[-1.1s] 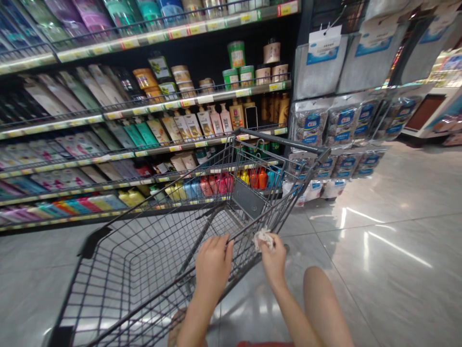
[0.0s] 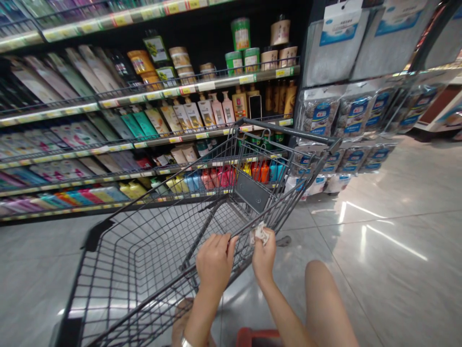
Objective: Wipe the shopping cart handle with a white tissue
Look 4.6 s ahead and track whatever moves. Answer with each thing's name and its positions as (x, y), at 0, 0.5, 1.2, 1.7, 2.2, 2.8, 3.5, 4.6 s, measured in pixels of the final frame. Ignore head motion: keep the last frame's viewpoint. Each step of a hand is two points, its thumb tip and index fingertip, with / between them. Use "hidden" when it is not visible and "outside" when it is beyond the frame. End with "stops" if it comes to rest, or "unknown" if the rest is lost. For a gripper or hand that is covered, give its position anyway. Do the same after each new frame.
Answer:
crumpled white tissue: (260, 234) (267, 220) (254, 237) (268, 227) (261, 232) (273, 229) (263, 225) (261, 238)
left hand: (235, 237)/(231, 239) (239, 236)/(234, 238) (239, 235)/(235, 235) (244, 234)/(239, 235) (246, 233)/(241, 235) (248, 233)/(243, 235) stops
right hand: (258, 235)/(259, 231) (266, 224)/(266, 218) (253, 242)/(254, 236) (267, 232)/(268, 223) (264, 239)/(260, 225) (274, 231)/(274, 226) (263, 234)/(265, 217) (261, 240)/(260, 234)

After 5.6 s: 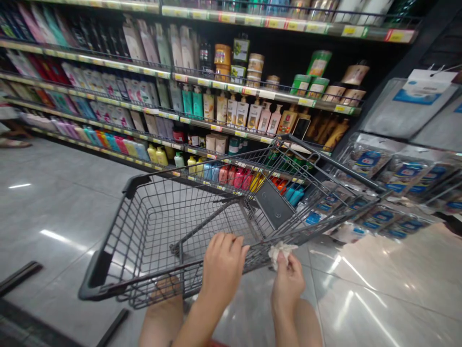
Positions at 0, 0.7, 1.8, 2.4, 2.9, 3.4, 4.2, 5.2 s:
crumpled white tissue: (280, 254) (275, 249) (277, 259) (267, 246) (264, 252) (249, 262) (272, 247) (282, 219)
dark gray wire shopping cart: (220, 220) (220, 219) (221, 218) (222, 216) (222, 216) (222, 215) (222, 215) (240, 206)
left hand: (246, 245)/(245, 242) (240, 250)/(237, 256) (240, 249)/(235, 255) (241, 250)/(236, 255) (241, 250)/(236, 256) (240, 249)/(235, 257) (241, 249)/(237, 255) (261, 225)/(257, 228)
right hand: (282, 254)/(284, 251) (271, 248)/(275, 248) (276, 258)/(278, 257) (264, 250)/(267, 246) (258, 256)/(263, 258) (246, 264)/(247, 262) (268, 247)/(272, 244) (280, 219)/(278, 217)

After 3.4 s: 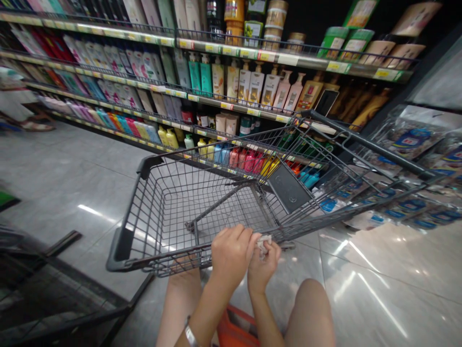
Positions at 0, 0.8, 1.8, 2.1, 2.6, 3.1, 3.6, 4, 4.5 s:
crumpled white tissue: (263, 245) (290, 233) (300, 205) (303, 211) (275, 230) (295, 213) (285, 221) (275, 227) (301, 223)
dark gray wire shopping cart: (237, 199) (236, 198) (254, 189) (253, 194) (254, 194) (253, 193) (252, 192) (252, 193) (255, 195)
left hand: (256, 234)/(250, 240) (258, 234)/(252, 239) (277, 209)/(273, 213) (276, 217)/(267, 224) (275, 216)/(267, 223) (276, 217)/(266, 223) (275, 217)/(266, 224) (276, 217)/(267, 224) (262, 223)/(259, 225)
right hand: (259, 246)/(260, 245) (286, 233)/(289, 229) (298, 205)/(295, 202) (299, 211)/(300, 206) (272, 230)/(271, 228) (294, 216)/(294, 213) (284, 225)/(284, 219) (273, 234)/(270, 226) (301, 226)/(298, 223)

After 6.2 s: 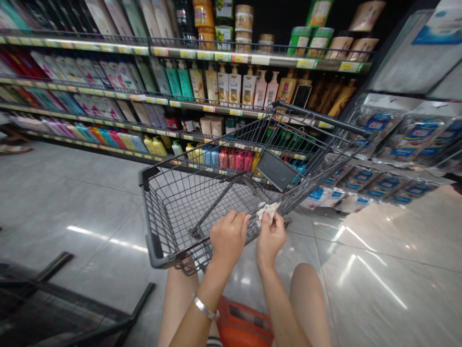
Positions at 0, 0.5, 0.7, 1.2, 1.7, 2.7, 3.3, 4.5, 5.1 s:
crumpled white tissue: (268, 211) (261, 216) (261, 219) (251, 226) (267, 230) (252, 222) (240, 236) (238, 241) (253, 237)
left hand: (247, 215)/(244, 218) (248, 216)/(245, 220) (247, 216)/(244, 220) (246, 214)/(244, 220) (236, 221)/(237, 222) (236, 223)/(236, 227) (234, 224)/(235, 222) (226, 227)/(227, 230) (220, 232)/(220, 232)
right hand: (268, 215)/(268, 210) (258, 219)/(258, 215) (257, 222)/(258, 219) (247, 230)/(247, 227) (265, 230)/(266, 229) (252, 227)/(248, 221) (238, 242)/(236, 240) (231, 246)/(230, 243) (252, 245)/(256, 243)

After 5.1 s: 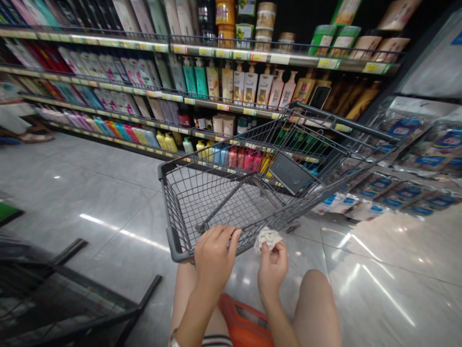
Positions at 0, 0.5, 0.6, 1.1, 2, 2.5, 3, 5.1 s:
crumpled white tissue: (268, 239) (248, 236) (248, 233) (241, 245) (292, 210) (271, 225) (287, 225) (296, 218)
dark gray wire shopping cart: (248, 187) (246, 187) (248, 186) (248, 187) (249, 186) (251, 183) (254, 181) (288, 171)
left hand: (238, 231)/(237, 231) (236, 232)/(236, 232) (236, 231)/(236, 232) (237, 231)/(235, 233) (242, 231)/(234, 231) (240, 229)/(233, 230) (250, 223)/(252, 215) (303, 200)/(295, 194)
right hand: (267, 247)/(270, 245) (245, 239)/(246, 236) (245, 240)/(245, 238) (234, 252)/(233, 248) (291, 212)/(292, 212) (269, 229)/(269, 228) (287, 229)/(288, 228) (302, 211)/(297, 215)

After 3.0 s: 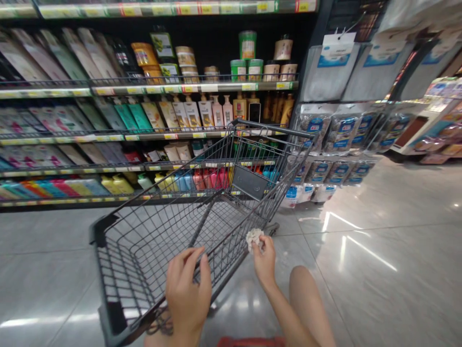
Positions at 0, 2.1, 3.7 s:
crumpled white tissue: (254, 238) (266, 225) (280, 216)
dark gray wire shopping cart: (201, 212) (237, 188) (214, 210)
left hand: (203, 259)/(205, 249) (257, 211)/(251, 207) (263, 212)/(261, 215)
right hand: (255, 243)/(256, 241) (268, 216)/(266, 222) (282, 205)/(280, 207)

